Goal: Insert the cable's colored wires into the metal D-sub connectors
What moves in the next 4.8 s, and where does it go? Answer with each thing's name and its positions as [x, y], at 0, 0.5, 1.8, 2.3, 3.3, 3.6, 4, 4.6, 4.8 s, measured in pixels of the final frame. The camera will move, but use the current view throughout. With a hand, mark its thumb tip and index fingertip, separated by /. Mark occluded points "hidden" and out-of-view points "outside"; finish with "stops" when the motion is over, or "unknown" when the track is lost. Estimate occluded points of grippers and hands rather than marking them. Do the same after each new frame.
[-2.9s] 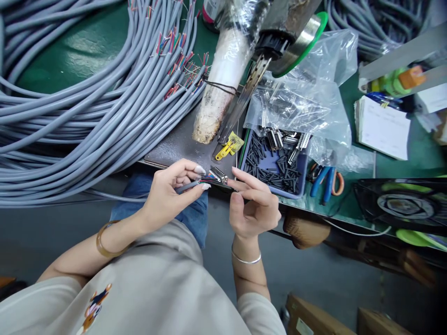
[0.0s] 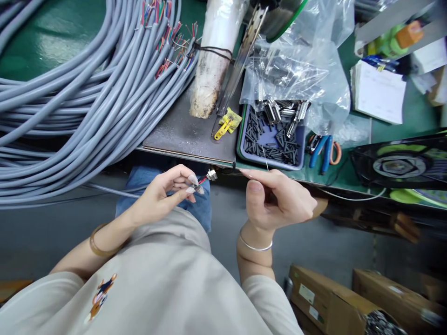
gray cable with colored wire ends: hidden hidden [210, 180] [188, 162] [201, 162] [200, 164] [201, 166] [198, 164] [197, 164]
thin silver solder wire: [265, 159] [268, 157] [279, 147] [241, 132] [234, 128] [234, 123] stops
left hand: [198, 191]/[194, 187] [188, 182]/[193, 183] [226, 183]/[235, 175] [201, 165]/[192, 164] [217, 161]/[205, 167] [214, 165]/[205, 169] [216, 170]/[206, 172] [212, 166]/[201, 166] [211, 167]/[202, 167]
right hand: [251, 179]/[239, 172] [260, 180]/[249, 169] [353, 169]/[324, 170] [210, 164]/[208, 160] [220, 158]/[217, 165] [213, 160]/[211, 162] stops

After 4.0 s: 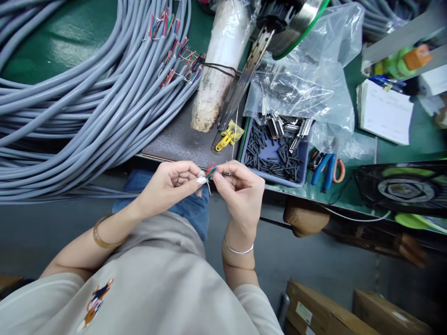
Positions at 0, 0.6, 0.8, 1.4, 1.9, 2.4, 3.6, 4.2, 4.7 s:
gray cable with colored wire ends: [199, 178] [196, 176] [195, 176] [195, 178] [197, 180] [192, 183] [192, 184] stops
thin silver solder wire: [235, 135] [235, 137] [234, 137] [233, 139] [230, 141] [233, 141] stops
left hand: [213, 184]/[204, 184] [210, 180]/[199, 178] [209, 181]/[200, 180] [206, 185]/[202, 183] [210, 182]/[206, 185] [203, 184]/[207, 184] [203, 185]/[207, 186] [202, 190]/[203, 193] [209, 184]/[203, 194]
right hand: [213, 173]/[210, 176] [213, 173]/[210, 174] [213, 174]/[210, 176] [209, 175]/[209, 179] [208, 178]/[211, 183] [214, 178]/[210, 175] [213, 181]/[210, 181] [211, 184]/[208, 187] [212, 181]/[209, 189]

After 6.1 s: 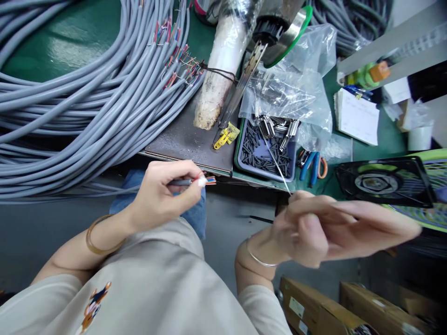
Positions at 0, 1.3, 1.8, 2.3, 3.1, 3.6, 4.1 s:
gray cable with colored wire ends: [191, 182] [181, 165] [195, 165] [200, 163] [200, 153] [201, 150] [201, 154]
metal D-sub connector: hidden [276, 140] [292, 157] [260, 159] [219, 152] [220, 148] [217, 153]
thin silver solder wire: hidden [266, 172] [267, 172] [263, 132] [245, 128] stops
left hand: [204, 182]/[201, 194] [197, 167]/[184, 169] [211, 169]/[193, 170] [212, 165]/[203, 169] [213, 154]/[201, 159] [212, 152]/[203, 156] [212, 155]/[203, 161]

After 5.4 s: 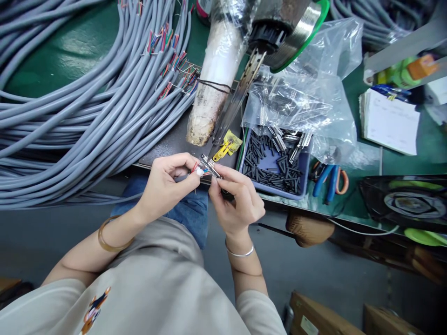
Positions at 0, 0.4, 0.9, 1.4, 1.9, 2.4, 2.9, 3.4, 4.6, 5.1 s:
thin silver solder wire: [242, 147] [238, 143] [241, 144] [242, 146] [241, 147] [238, 144] [240, 140] [256, 156] [239, 142] [244, 145]
right hand: [211, 179]/[211, 184] [210, 175]/[210, 179] [210, 175]/[211, 181] [210, 177]/[210, 184] [210, 178]/[210, 186] [210, 176]/[211, 181] [210, 174]/[210, 179] [257, 198]/[282, 189] [216, 177]/[218, 181] [213, 175]/[214, 182]

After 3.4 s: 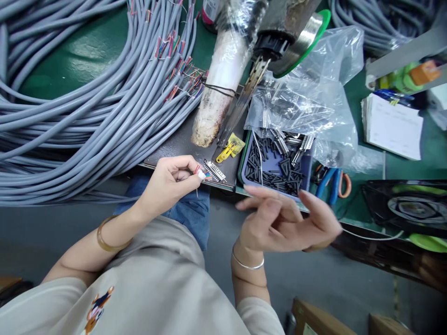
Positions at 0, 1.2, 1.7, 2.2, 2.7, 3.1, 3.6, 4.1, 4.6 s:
metal D-sub connector: [215, 170] [213, 169] [212, 163] [212, 162] [213, 161] [213, 168] [208, 171] [205, 169] [210, 159]
thin silver solder wire: [259, 158] [242, 144] [247, 147] [248, 147] [245, 146] [248, 150] [258, 162] [237, 151] [244, 149]
left hand: [206, 177]/[198, 182] [208, 178]/[203, 182] [203, 172]/[198, 175] [203, 170]/[197, 175] [204, 168]/[199, 175] [208, 177]/[200, 172] [206, 181]/[197, 179] [204, 180]/[195, 183] [205, 170]/[198, 175]
right hand: [260, 199]/[285, 190] [220, 178]/[222, 182] [217, 176]/[218, 182] [216, 175]/[218, 181] [215, 175]/[217, 179] [218, 178]/[221, 185] [260, 198]/[282, 194] [214, 181]/[214, 185] [215, 175]/[217, 183]

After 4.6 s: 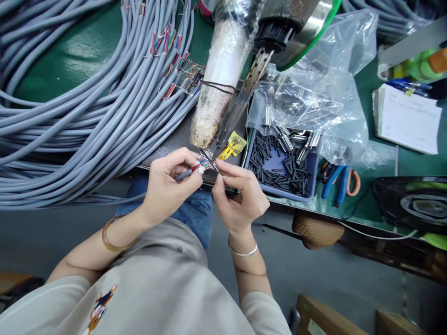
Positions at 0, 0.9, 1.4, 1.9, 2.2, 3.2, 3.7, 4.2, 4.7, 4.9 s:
gray cable with colored wire ends: [191, 172] [191, 172] [192, 168] [190, 175] [193, 175] [193, 170] [192, 169] [191, 169] [194, 198] [190, 207]
metal D-sub connector: [210, 160] [209, 161] [209, 158] [210, 166] [210, 166] [212, 162] [211, 163] [210, 163] [216, 199] [214, 206]
thin silver solder wire: [245, 149] [247, 149] [247, 146] [247, 150] [247, 152] [248, 148] [247, 149] [247, 153] [243, 172] [241, 179]
left hand: [205, 171]/[198, 177] [205, 173]/[194, 177] [206, 167]/[198, 173] [201, 178]/[194, 180] [203, 177]/[197, 178] [204, 172]/[199, 177] [203, 172]/[197, 174] [203, 174]/[197, 174] [215, 204]/[195, 198] [212, 217]/[196, 198]

